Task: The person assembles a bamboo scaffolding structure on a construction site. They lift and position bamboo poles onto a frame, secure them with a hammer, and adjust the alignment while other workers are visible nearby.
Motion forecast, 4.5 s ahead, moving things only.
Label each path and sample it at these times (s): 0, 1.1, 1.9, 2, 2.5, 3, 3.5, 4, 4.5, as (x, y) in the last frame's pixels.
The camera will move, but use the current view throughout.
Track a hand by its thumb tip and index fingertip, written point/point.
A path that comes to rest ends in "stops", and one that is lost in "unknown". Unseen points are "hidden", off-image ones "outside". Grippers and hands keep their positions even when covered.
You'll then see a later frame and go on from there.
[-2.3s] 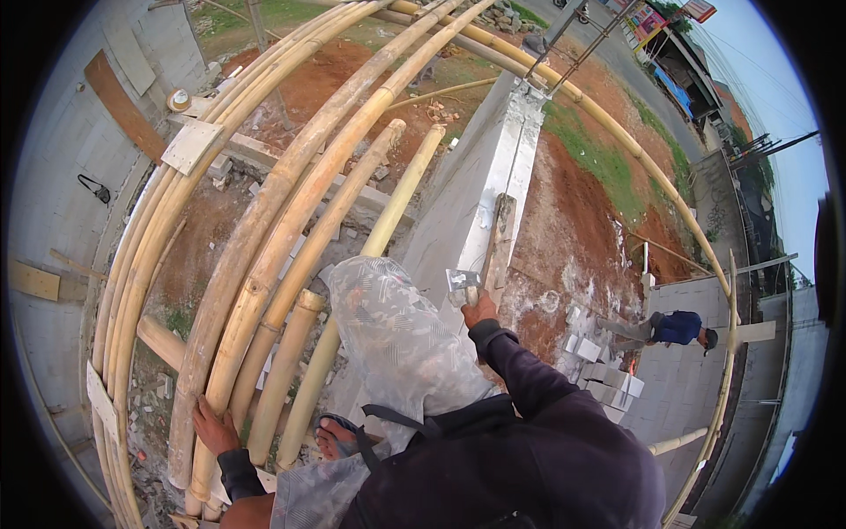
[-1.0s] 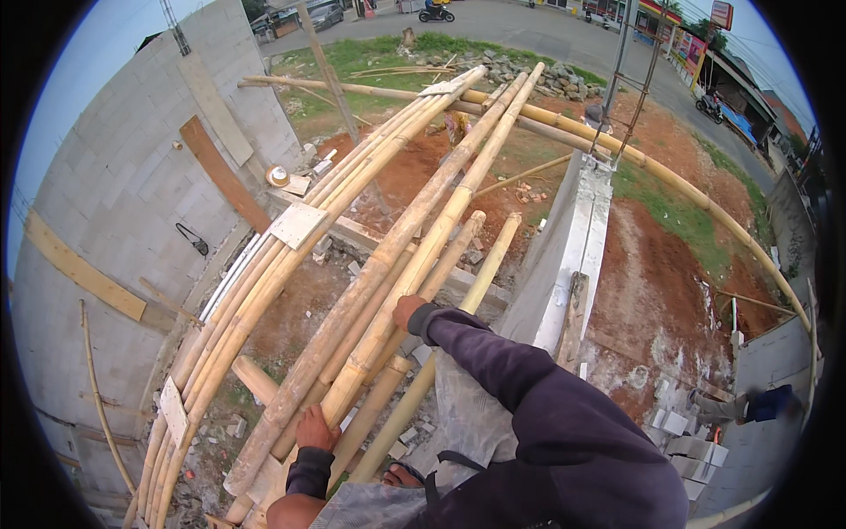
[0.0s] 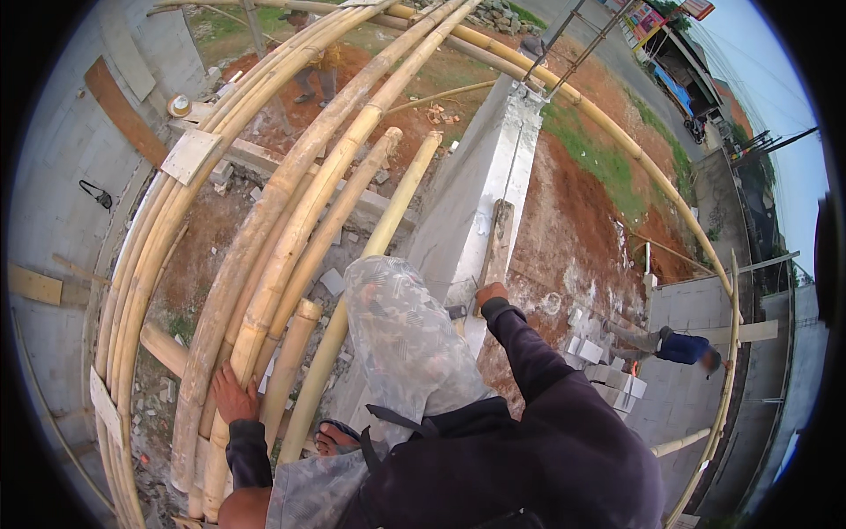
smooth yellow bamboo pole: (305, 216) (286, 266) (261, 316) (265, 308) (298, 230) (302, 220) (301, 223) (298, 233) (299, 234)
metal-headed hammer: (464, 309) (489, 278) hidden hidden hidden hidden hidden hidden hidden
left hand: (250, 381)/(224, 359) (259, 377)/(231, 359) (227, 419)/(196, 420) (228, 417)/(197, 418) (186, 438)/(140, 403) (325, 430)/(305, 383) (348, 438)/(329, 387) (346, 446)/(328, 395) (342, 450)/(326, 388)
right hand: (476, 294)/(483, 293) (481, 232)/(490, 219) (314, 196)/(329, 193) (315, 198)/(326, 194) (294, 221)/(308, 196) (291, 225)/(299, 201) (292, 224)/(301, 208) (293, 222)/(300, 207) (286, 228)/(295, 206)

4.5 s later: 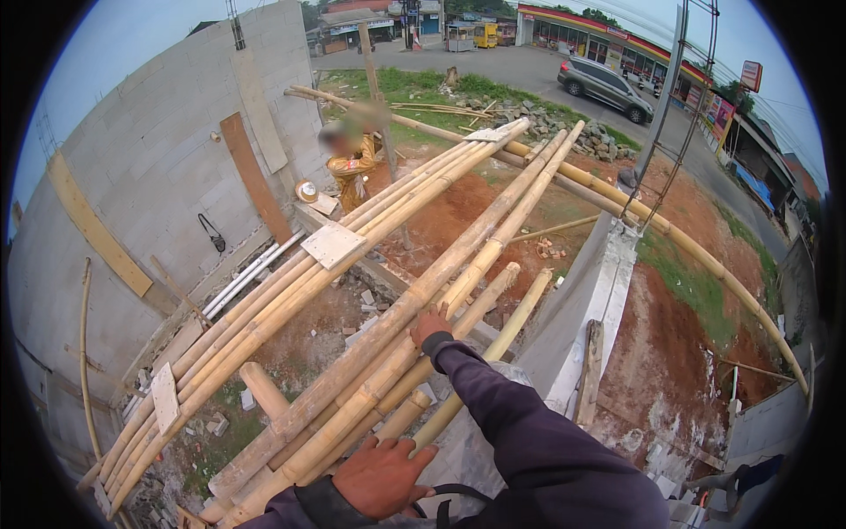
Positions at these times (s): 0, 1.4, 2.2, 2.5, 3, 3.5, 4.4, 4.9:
smooth yellow bamboo pole: (420, 339) (413, 347) (416, 343) (416, 349) (405, 359) (422, 335) (364, 396) (367, 391)
weathered brown bamboo pole: (399, 315) (388, 324) (391, 320) (366, 337) (347, 356) (347, 356) (276, 426) (282, 429)
left hand: (428, 497)/(433, 448) (420, 485)/(422, 441) (421, 483)/(421, 442) (448, 472)/(448, 427) (268, 435)/(243, 382) (308, 482)/(273, 452) (278, 448)/(255, 437) (279, 445)/(256, 436)
right hand: (411, 331)/(421, 315) (415, 329)/(417, 297) (417, 328)/(419, 297) (414, 332)/(423, 292) (420, 318)/(428, 294) (405, 356)/(410, 328) (419, 335)/(425, 315) (446, 327)/(432, 310)

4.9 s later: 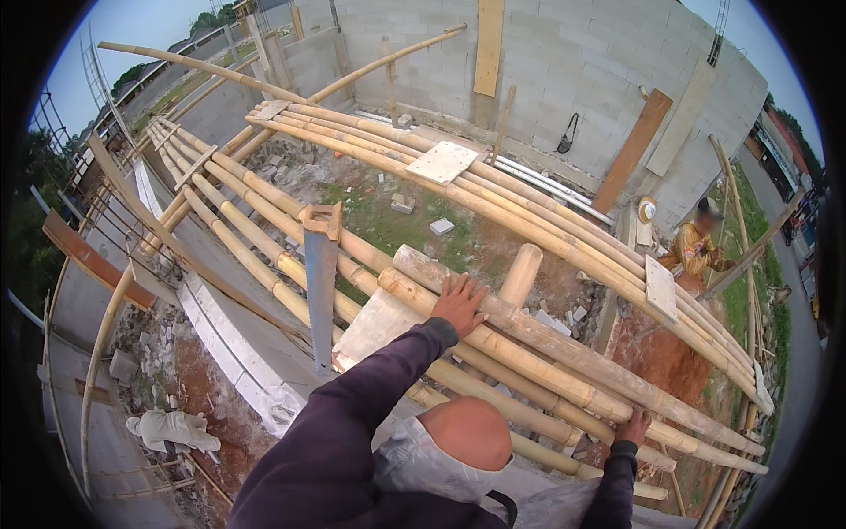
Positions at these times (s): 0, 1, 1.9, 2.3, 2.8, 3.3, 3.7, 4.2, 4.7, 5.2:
smooth yellow bamboo pole: (562, 384) (616, 410) (619, 413) (623, 411) (624, 412) (618, 411) (615, 410) stops
weathered brown bamboo pole: (566, 350) (684, 400) (686, 418) (687, 417) (687, 419) (686, 415) (682, 409) (679, 402) stops
left hand: (486, 315)/(484, 287) (480, 304)/(472, 284) stops
right hand: (620, 428)/(633, 411) (617, 415)/(626, 408) (613, 413)/(622, 406) (614, 413)/(626, 403) (615, 412)/(626, 403) (613, 414)/(626, 405) (618, 416)/(633, 404) (609, 423)/(626, 410) stops

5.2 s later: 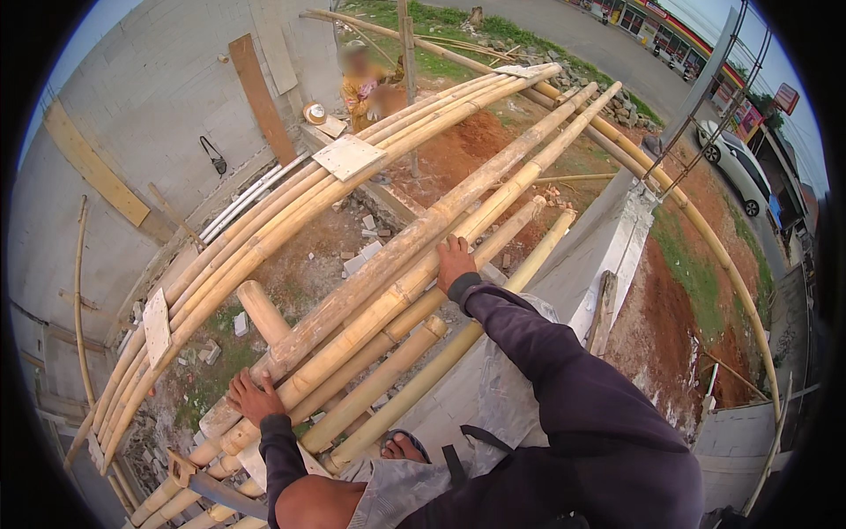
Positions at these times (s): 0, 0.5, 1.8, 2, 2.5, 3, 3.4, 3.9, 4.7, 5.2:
smooth yellow bamboo pole: (416, 280) (421, 275) (393, 300) (391, 302) (346, 343) (366, 329) (405, 299) (404, 296) stops
weathered brown bamboo pole: (395, 254) (398, 251) (377, 275) (374, 277) (353, 291) (333, 312) (382, 270) stops
left hand: (263, 375)/(244, 372) (261, 374)/(242, 371) (266, 376)/(248, 373) (267, 376)/(249, 373) (275, 355)/(251, 341) (219, 429)/(221, 430) (208, 435)/(210, 432) (206, 420)/(200, 422) stops
right hand: (442, 274)/(440, 250) (441, 276)/(438, 248) (390, 247)/(398, 233) (393, 250)/(399, 236) (401, 240)/(403, 224) (401, 242)/(403, 228) (391, 254)/(397, 236) (387, 255)/(392, 238) (382, 248)/(391, 236) (387, 258)/(392, 239)

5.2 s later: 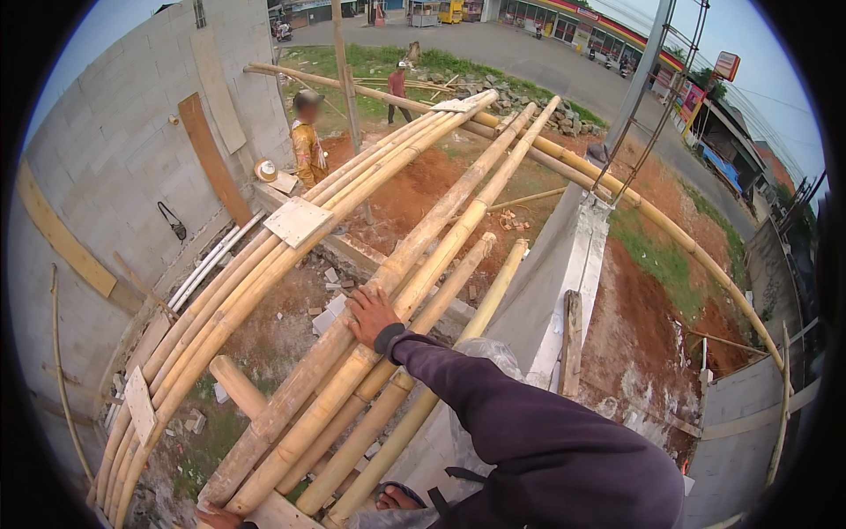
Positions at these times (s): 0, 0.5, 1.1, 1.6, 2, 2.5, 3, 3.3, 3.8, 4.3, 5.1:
smooth yellow bamboo pole: (373, 348) (372, 349) (368, 355) (386, 333) (345, 385) (383, 332) (376, 342) stops
weathered brown bamboo pole: (346, 328) (345, 330) (342, 337) (359, 313) (314, 371) (359, 311) (353, 322) (351, 324) (360, 309) (362, 309) (326, 354)
left hand: (210, 496)/(194, 496) (204, 491)/(196, 493) (206, 491)/(196, 493) (207, 488)/(197, 489) (213, 488)/(203, 490) (207, 488)/(195, 487) (209, 490)/(199, 489) (209, 491)/(197, 489) (225, 490)/(206, 485) (196, 458)/(180, 449) (543, 344)/(532, 283)
right hand: (347, 321)/(349, 301) (348, 320)/(350, 301) (348, 322)/(349, 297) (487, 201)/(499, 187) (291, 493)/(251, 467) (509, 204)/(519, 188) (453, 253)/(456, 240) (388, 337)/(380, 298) (366, 301)/(375, 278) (367, 304)/(374, 282) (373, 297)/(380, 273)

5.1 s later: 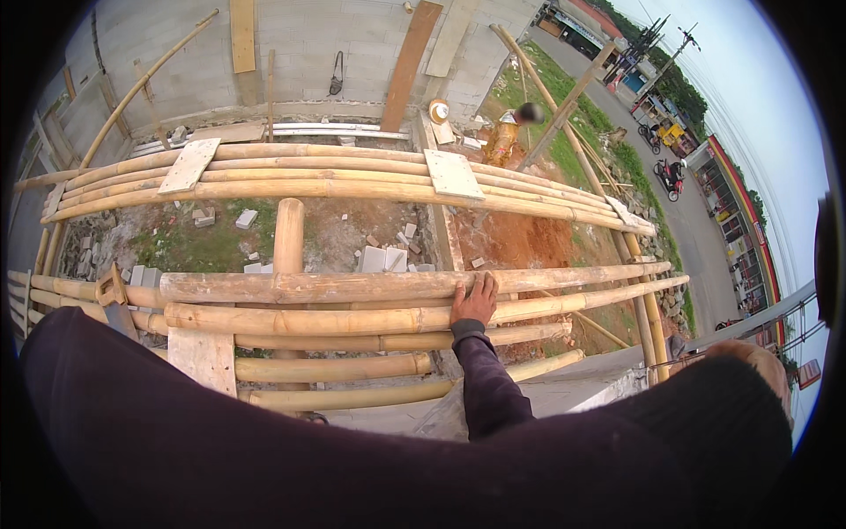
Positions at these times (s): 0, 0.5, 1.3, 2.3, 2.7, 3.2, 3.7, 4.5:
weathered brown bamboo pole: (383, 286) (407, 285) (416, 285) (438, 286) (438, 284) (442, 284) (444, 284) (352, 282)
left hand: (630, 427)/(649, 387) (607, 423)/(626, 382) (298, 283)/(312, 235) (266, 292)/(255, 270) (265, 292)/(255, 269) (265, 291)/(253, 269) (262, 284)/(252, 268) (277, 283)/(267, 272)
right hand: (460, 285)/(480, 274) (459, 287)/(479, 277) (454, 281)/(472, 275) (453, 281)/(468, 274) (453, 280)/(468, 274) (452, 280)/(468, 272) (453, 278)/(467, 273) (472, 268)/(484, 264)

